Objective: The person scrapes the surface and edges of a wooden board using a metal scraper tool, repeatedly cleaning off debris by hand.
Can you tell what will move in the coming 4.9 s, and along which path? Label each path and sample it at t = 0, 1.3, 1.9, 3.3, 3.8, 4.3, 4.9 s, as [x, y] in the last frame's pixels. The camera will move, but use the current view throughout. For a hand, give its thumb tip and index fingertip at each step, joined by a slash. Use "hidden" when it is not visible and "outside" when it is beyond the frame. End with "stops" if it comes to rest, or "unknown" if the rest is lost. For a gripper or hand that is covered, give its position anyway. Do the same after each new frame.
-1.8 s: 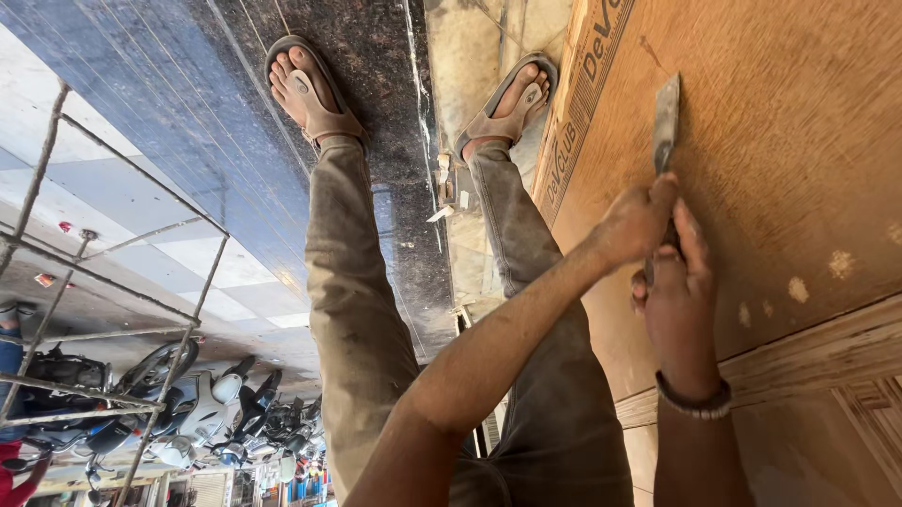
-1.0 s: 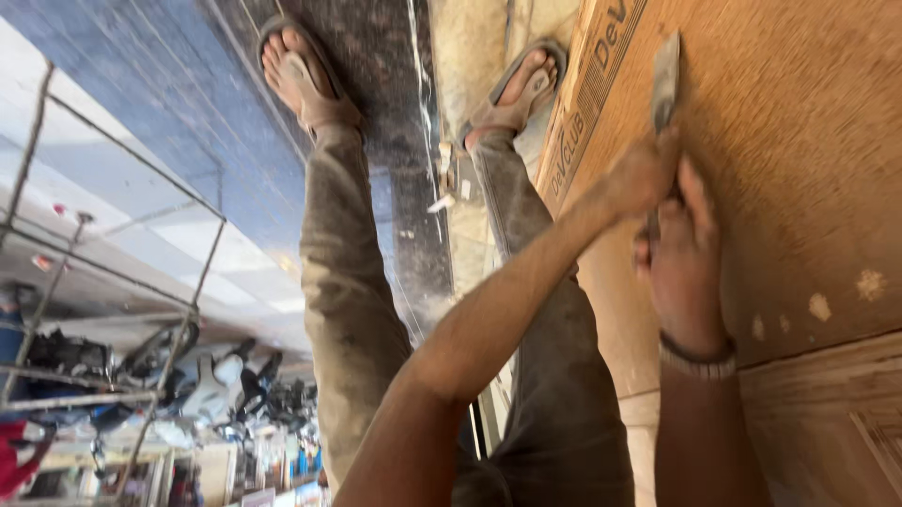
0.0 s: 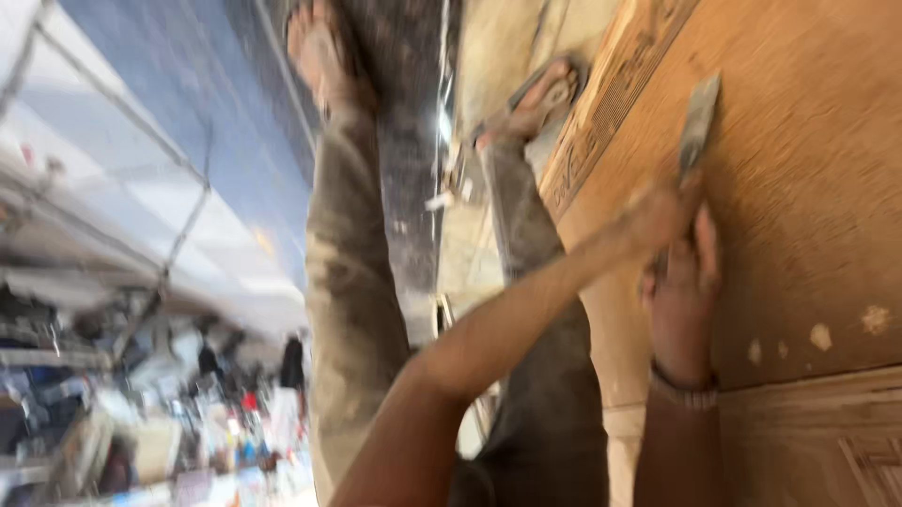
metal scraper with dark brown handle: [686, 169] [656, 212] [599, 317] [592, 386] [589, 376] [591, 330] [586, 329]
left hand: [693, 197]/[697, 181] [665, 229]/[653, 246] [638, 264]/[619, 246] [644, 329]/[629, 291] [641, 304]/[629, 281] [633, 252]/[628, 240] [625, 243]/[607, 252]
right hand: [676, 243]/[684, 196] [638, 309]/[662, 267] [580, 368]/[604, 342] [569, 446]/[597, 427] [572, 442]/[593, 439] [564, 424]/[593, 406] [560, 423]/[588, 400]

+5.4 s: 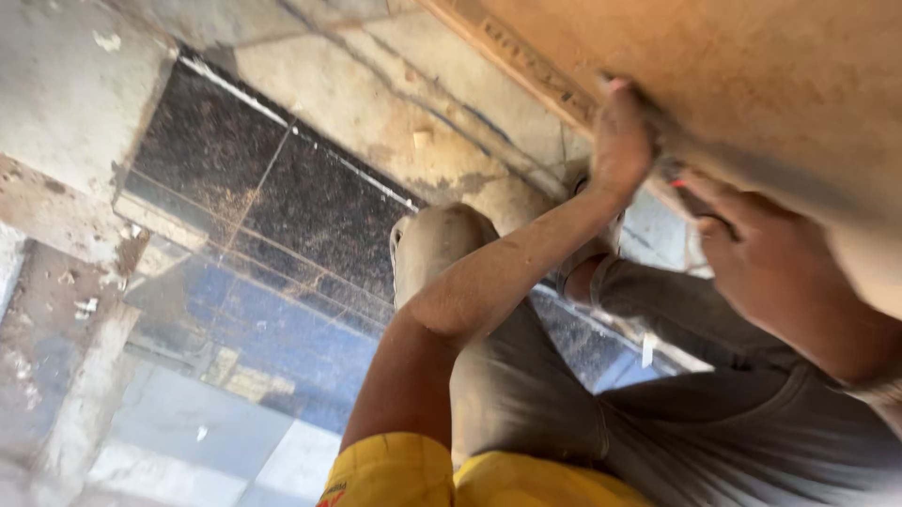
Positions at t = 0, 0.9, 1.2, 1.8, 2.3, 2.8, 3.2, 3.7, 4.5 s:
metal scraper with dark brown handle: [671, 172] [703, 175] [702, 193] [699, 181] [694, 185] [703, 183] [741, 156] [756, 136] [716, 153]
left hand: [634, 98]/[614, 60] [592, 52]/[573, 51] [587, 42]/[584, 47] [584, 37]/[591, 62] [587, 60]/[574, 72] [604, 63]/[581, 55] [555, 52]/[550, 46] [683, 98]/[656, 126] [694, 84]/[697, 113]
right hand: [675, 199]/[668, 144] [754, 216]/[741, 182] [751, 228]/[733, 193] [746, 212]/[730, 181] [746, 220]/[732, 194] [740, 219]/[726, 180] [821, 211]/[795, 172] [869, 177]/[816, 146] [781, 224]/[796, 172]

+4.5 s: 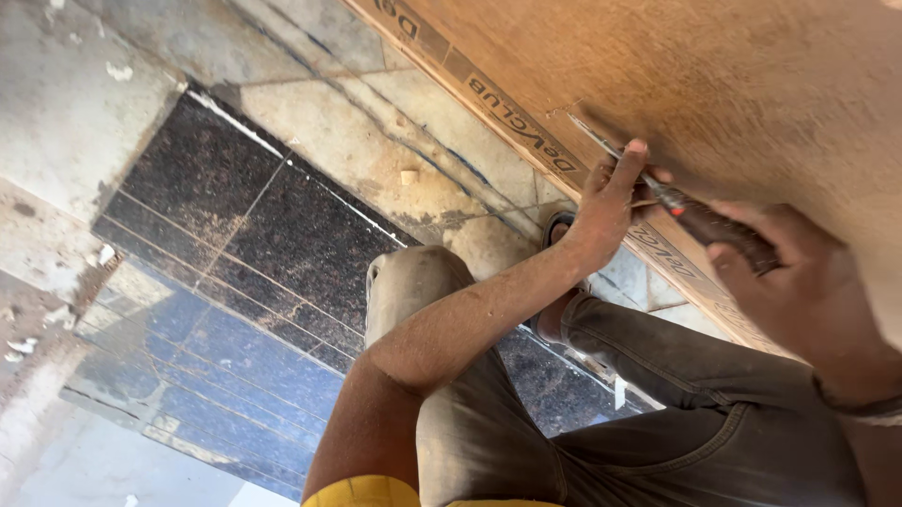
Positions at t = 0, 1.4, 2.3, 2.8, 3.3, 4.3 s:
metal scraper with dark brown handle: [664, 196] [602, 176] [607, 192] [589, 202] [590, 209] [597, 213]
left hand: [642, 139]/[647, 164] [616, 141]/[637, 160] [629, 172]/[639, 195] [610, 169]/[615, 194] [613, 185]/[616, 186] [593, 166]/[608, 187]
right hand: [720, 254]/[727, 211] [657, 242]/[639, 252] [690, 268]/[661, 289] [651, 297]/[628, 300] [633, 266]/[621, 286] [587, 243]/[601, 237]

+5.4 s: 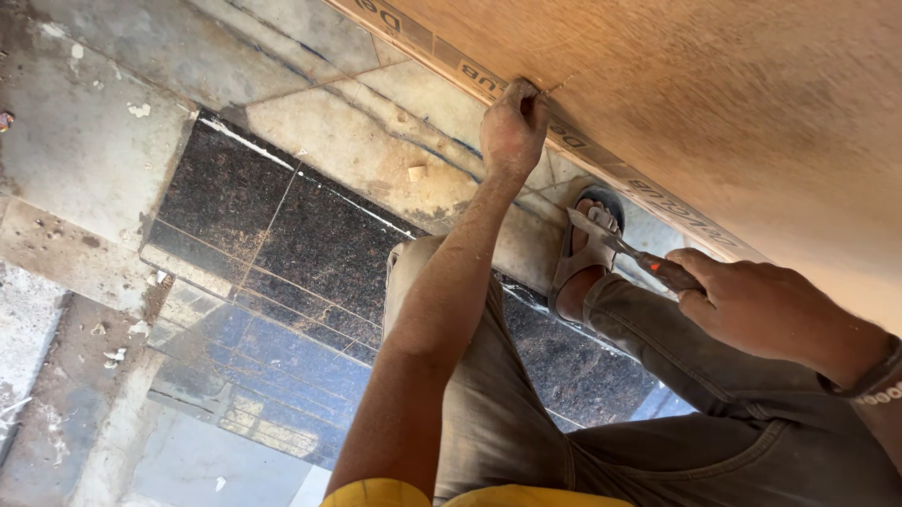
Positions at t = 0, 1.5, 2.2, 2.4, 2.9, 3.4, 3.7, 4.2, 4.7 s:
metal scraper with dark brown handle: [641, 258] [654, 251] [663, 251] [664, 251] [660, 246] [659, 244] [650, 249] [657, 251] [658, 246]
left hand: [541, 99]/[534, 98] [531, 103]/[530, 106] [532, 102]/[530, 107] [507, 102]/[521, 116] [537, 103]/[538, 112] [532, 89]/[530, 99] [561, 99]/[544, 92] [546, 84]/[539, 84] [566, 88]/[552, 86]
right hand: [686, 303]/[680, 255] [700, 291]/[693, 244] [706, 293]/[702, 247] [705, 289]/[703, 244] [708, 284]/[702, 242] [703, 283]/[701, 247] [696, 289]/[692, 256] [697, 288]/[692, 246] [702, 286]/[701, 242]

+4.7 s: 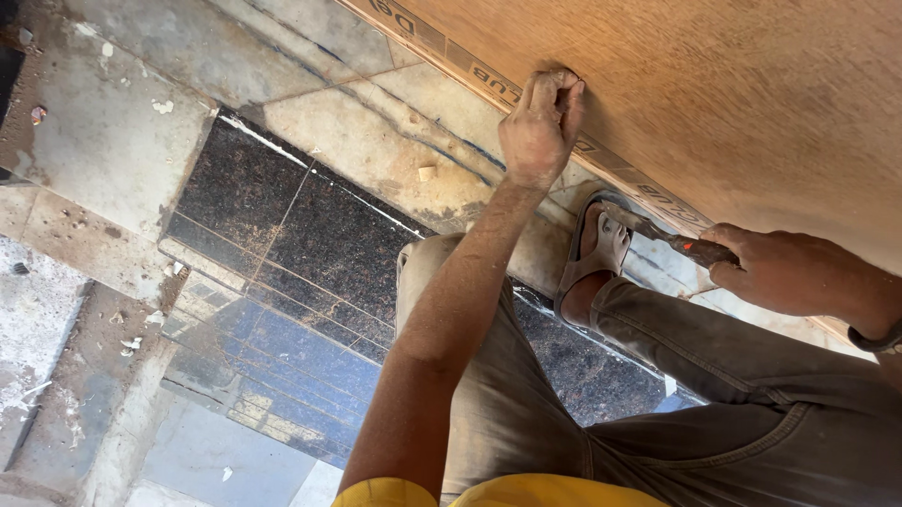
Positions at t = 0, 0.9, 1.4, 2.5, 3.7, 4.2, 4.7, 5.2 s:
metal scraper with dark brown handle: [675, 241] [673, 251] [677, 245] [653, 165] [635, 178] [654, 192] [664, 202] [642, 181]
left hand: [580, 84]/[567, 81] [573, 82]/[560, 82] [552, 85]/[540, 85] [634, 97]/[645, 118] [587, 113]/[620, 140] [608, 112]/[636, 141] [602, 110]/[631, 134] [580, 109]/[619, 136]
right hand: [720, 280]/[720, 237] [714, 288]/[711, 248] [722, 283]/[723, 246] [673, 235]/[667, 177] [663, 227]/[655, 191] [674, 228]/[667, 189] [671, 224]/[661, 184] [658, 221]/[646, 182]

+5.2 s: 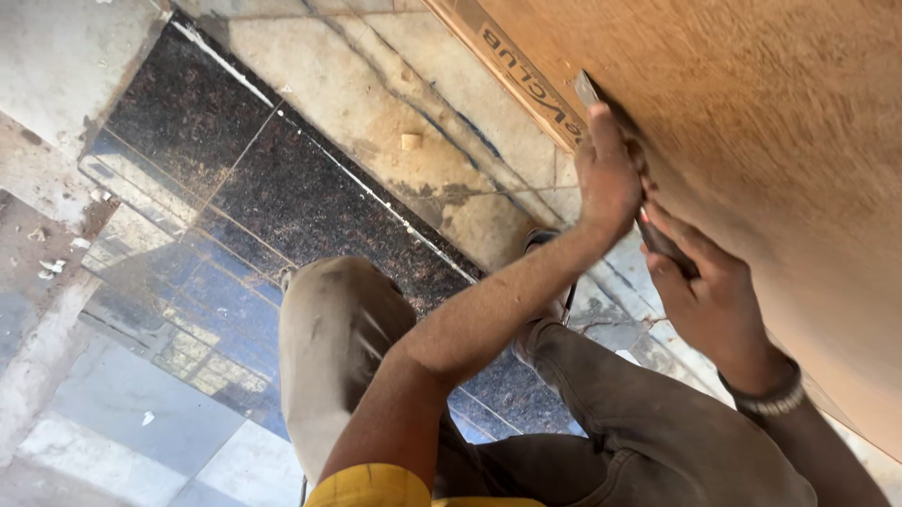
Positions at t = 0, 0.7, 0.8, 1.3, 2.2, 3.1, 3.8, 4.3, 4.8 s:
metal scraper with dark brown handle: [643, 211] [652, 237] [638, 207] [641, 231] [642, 219] [641, 216] [633, 192] [658, 213] [716, 200]
left hand: [594, 115]/[628, 154] [599, 118]/[631, 152] [591, 115]/[622, 161] [589, 111]/[626, 156] [592, 103]/[630, 150] [602, 104]/[629, 143] [591, 107]/[636, 142] [606, 106]/[635, 141] [626, 92]/[688, 131]
right hand: [651, 260]/[649, 215] [658, 260]/[656, 215] [653, 257]/[649, 212] [640, 252]/[640, 206] [648, 246]/[649, 203] [648, 244]/[652, 203] [653, 252]/[656, 210] [677, 266]/[678, 217] [764, 324]/[824, 273]

